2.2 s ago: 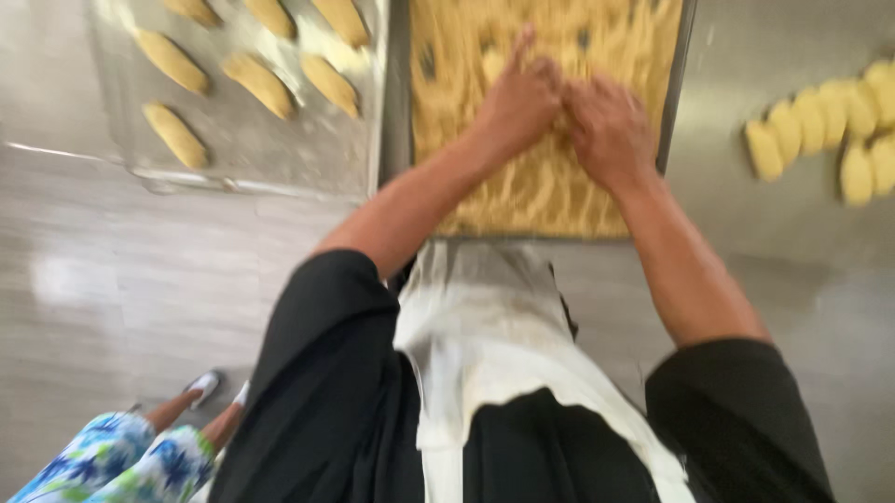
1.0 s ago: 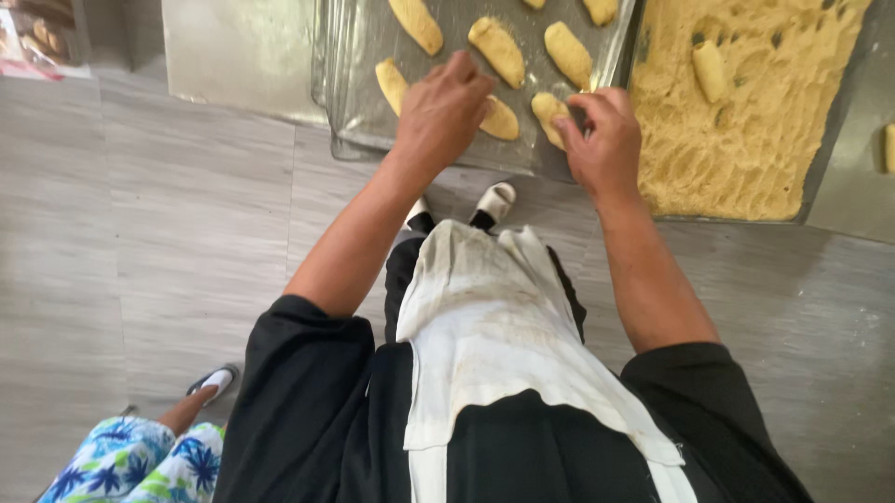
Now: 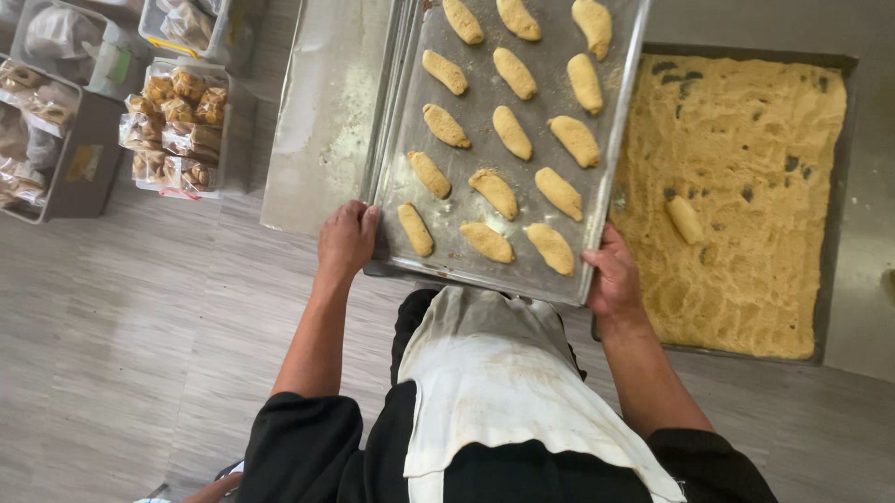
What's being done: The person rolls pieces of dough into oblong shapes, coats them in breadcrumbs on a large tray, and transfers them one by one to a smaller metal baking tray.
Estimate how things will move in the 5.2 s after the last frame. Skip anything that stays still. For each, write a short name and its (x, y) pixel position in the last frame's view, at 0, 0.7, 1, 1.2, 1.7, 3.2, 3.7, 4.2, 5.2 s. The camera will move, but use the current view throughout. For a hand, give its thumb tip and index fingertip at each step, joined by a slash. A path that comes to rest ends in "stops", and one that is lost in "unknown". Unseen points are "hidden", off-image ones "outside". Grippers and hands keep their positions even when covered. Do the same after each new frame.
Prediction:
metal baking tray with dough rolls: (510, 133) outside outside outside outside hidden hidden hidden hidden
oblong dough roll: (685, 219) (685, 219) (685, 219) (685, 219) (685, 219) (537, 139) hidden hidden hidden
bunch of dough rolls: (884, 246) (884, 246) (884, 246) (884, 246) hidden hidden hidden hidden (759, 226)
left hand: (372, 210)/(365, 213) (345, 29)/outside outside outside outside (525, 144)/(521, 108) unknown
right hand: (588, 252)/(580, 220) (634, 44)/outside (652, 163)/(649, 111) (682, 259)/(685, 216) (730, 272)/(738, 262) (574, 148)/(561, 132) (538, 176)/(537, 159) (624, 205)/(624, 192) (765, 227)/(758, 209)

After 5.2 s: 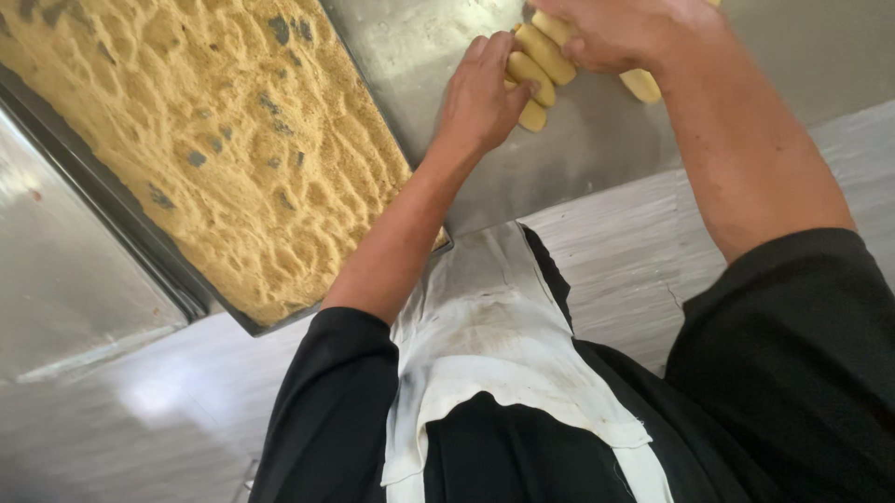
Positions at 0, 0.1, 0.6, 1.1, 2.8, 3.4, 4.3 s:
bunch of dough rolls: (541, 63) (544, 65) (397, 163) (138, 165) outside outside outside
left hand: (533, 88)/(513, 50) (543, 80)/(509, 30) (442, 134)/(431, 118) (251, 169)/(224, 127) outside outside outside
right hand: (569, 50)/(560, 23) (574, 57)/(554, 20) (478, 137)/(461, 92) (318, 148)/(278, 118) outside (30, 27)/(3, 9) outside

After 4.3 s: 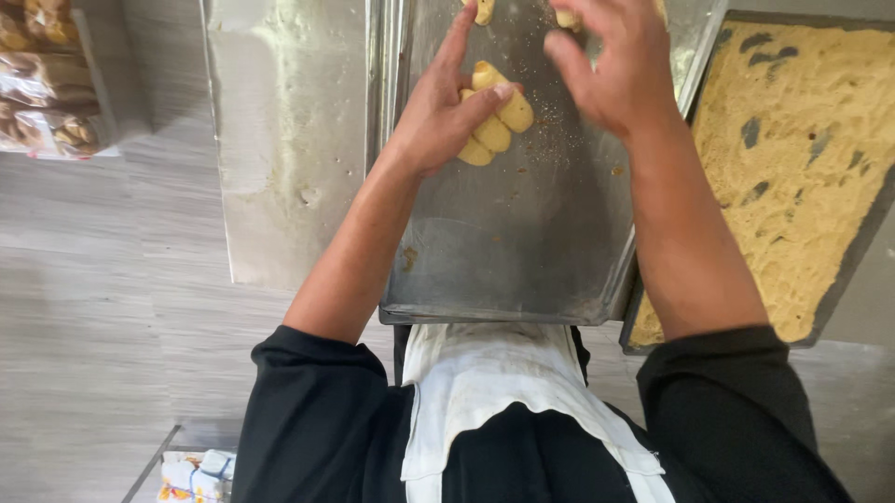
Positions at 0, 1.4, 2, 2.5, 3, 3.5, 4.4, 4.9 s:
bunch of dough rolls: hidden hidden hidden hidden (859, 93) (776, 59) (587, 180) (538, 181)
left hand: (500, 96)/(465, 14) (450, 90)/(453, 84) (393, 115)/(439, 55) (632, 130)/(634, 98) (751, 109)/(729, 68) (784, 89)/(764, 51) (566, 193)/(578, 181) (536, 221)/(556, 173)
right hand: (549, 71)/(557, 30) (523, 155)/(534, 101) (515, 142)/(520, 74) (716, 175)/(750, 135) (833, 107)/(876, 71) (786, 49)/(791, 53) (609, 203)/(609, 189) (564, 230)/(558, 185)

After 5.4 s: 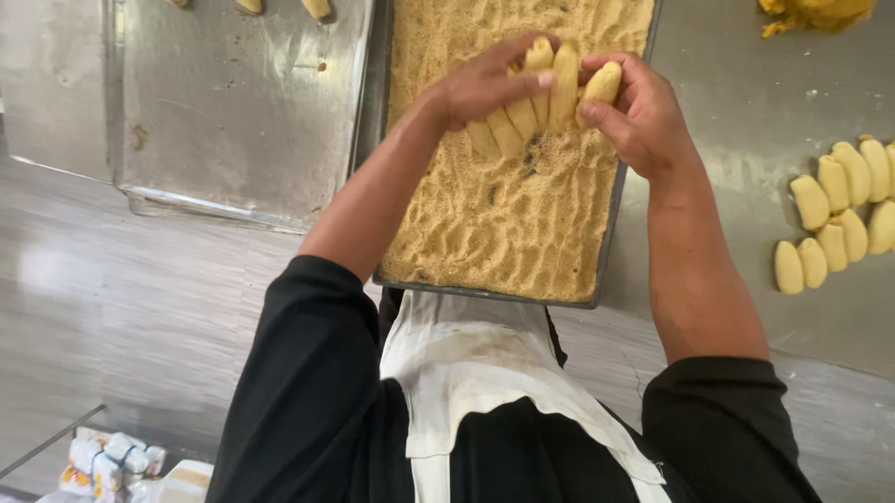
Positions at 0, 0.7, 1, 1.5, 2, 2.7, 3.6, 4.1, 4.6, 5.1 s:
bunch of dough rolls: (524, 101) (326, 91) (313, 65) (295, 50) (291, 55) (286, 57) (345, 90) hidden hidden hidden
oblong dough roll: (600, 91) (414, 48) (413, 23) outside outside stops
oblong dough roll: hidden hidden (368, 59) (398, 21) stops
oblong dough roll: hidden hidden hidden hidden hidden hidden hidden (406, 68) (387, 59) outside
left hand: (552, 85)/(553, 49) (323, 64)/(334, 53) (319, 40)/(336, 32) (304, 25)/outside (290, 61)/(258, 0) (276, 58)/(281, 30) (339, 98)/(338, 32) (328, 63)/(333, 31) (307, 70)/(329, 52) (327, 42)/(356, 30)
right hand: (582, 108)/(588, 62) (420, 54)/(426, 17) (369, 63)/(371, 17) (416, 55)/(418, 28) (495, 53)/(491, 58) (315, 51)/(300, 22) (362, 110)/(365, 69) (409, 77)/(415, 60) (402, 82)/(400, 58) (332, 97)/(337, 39)

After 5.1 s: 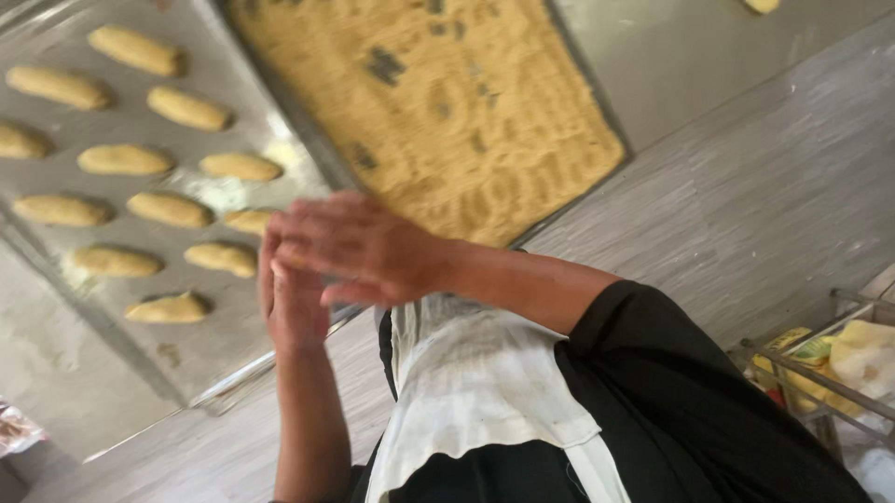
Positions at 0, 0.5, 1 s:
left hand: (281, 257)/(286, 215) (224, 215)/(267, 149) (405, 192)/(386, 159)
right hand: (326, 296)/(288, 255) (303, 246)/(251, 213) (473, 125)/(463, 82)

